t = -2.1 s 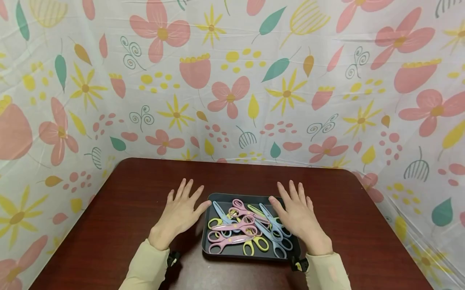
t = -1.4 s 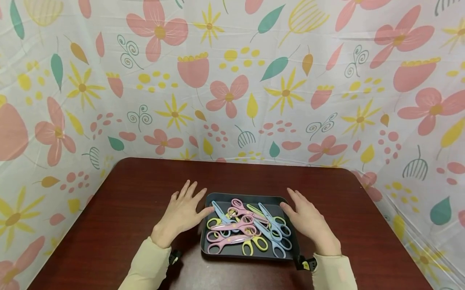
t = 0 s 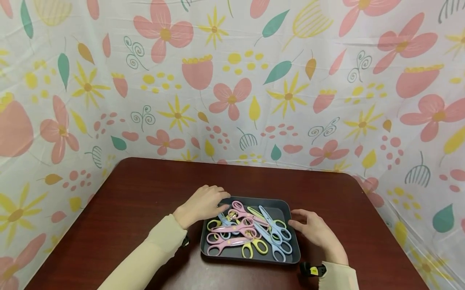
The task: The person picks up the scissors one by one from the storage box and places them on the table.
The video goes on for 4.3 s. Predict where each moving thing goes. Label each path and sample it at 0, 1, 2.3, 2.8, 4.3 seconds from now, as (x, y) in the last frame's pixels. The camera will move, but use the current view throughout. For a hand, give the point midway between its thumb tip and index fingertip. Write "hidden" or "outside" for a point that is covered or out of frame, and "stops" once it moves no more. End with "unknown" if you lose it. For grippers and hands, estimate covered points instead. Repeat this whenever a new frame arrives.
pink craft scissors: (247, 215) (246, 214) (247, 215) (244, 213) (236, 198)
left hand: (237, 203) (245, 211) (243, 210) (241, 211) (232, 199)

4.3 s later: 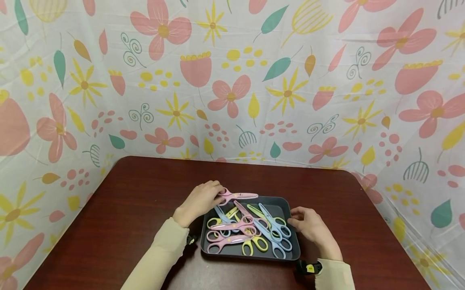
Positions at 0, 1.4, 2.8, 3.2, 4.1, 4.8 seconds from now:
pink craft scissors: (235, 196) (214, 184) (190, 178) (186, 176) (179, 172) (173, 171)
left hand: (232, 197) (212, 189) (191, 185) (186, 183) (180, 182) (175, 179)

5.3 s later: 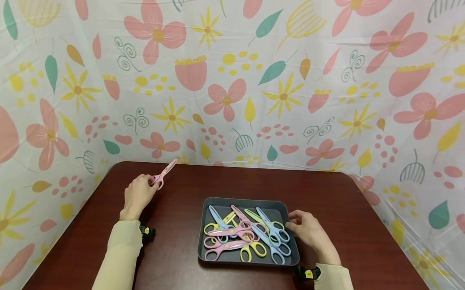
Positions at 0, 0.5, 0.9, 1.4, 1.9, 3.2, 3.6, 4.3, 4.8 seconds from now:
pink craft scissors: (163, 174) (155, 174) (150, 175) (143, 175) (137, 174) (140, 177) (140, 178) stops
left hand: (164, 182) (156, 182) (152, 183) (146, 184) (141, 184) (142, 189) (143, 188) (145, 185) (146, 180)

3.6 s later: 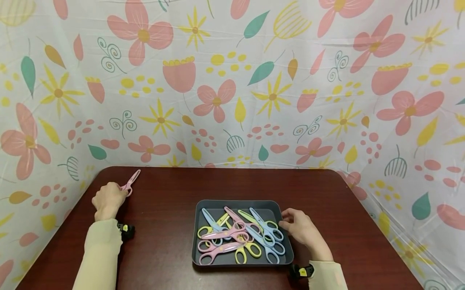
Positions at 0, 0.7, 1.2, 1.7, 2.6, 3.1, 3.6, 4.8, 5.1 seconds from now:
left hand: (132, 194) (134, 190) (135, 184) (141, 180) (161, 182) (174, 186) (185, 191) (213, 201) (216, 204)

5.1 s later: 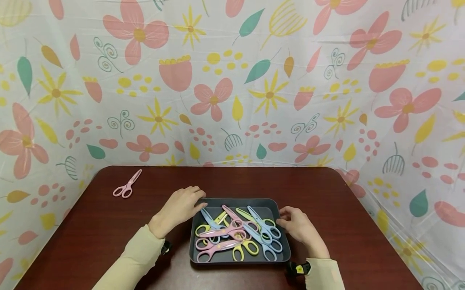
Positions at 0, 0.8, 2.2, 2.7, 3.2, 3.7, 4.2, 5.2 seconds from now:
left hand: (213, 202) (228, 211) (247, 227) (246, 233) (246, 238) (242, 233) (239, 227) (236, 220)

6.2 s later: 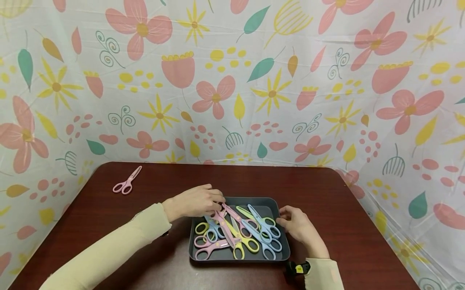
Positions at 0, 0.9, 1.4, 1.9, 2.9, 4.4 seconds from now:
pink craft scissors: (222, 222) (220, 205) (214, 197) (206, 186) (171, 178) (150, 180)
left hand: (224, 210) (219, 202) (213, 196) (205, 188) (174, 184) (154, 188)

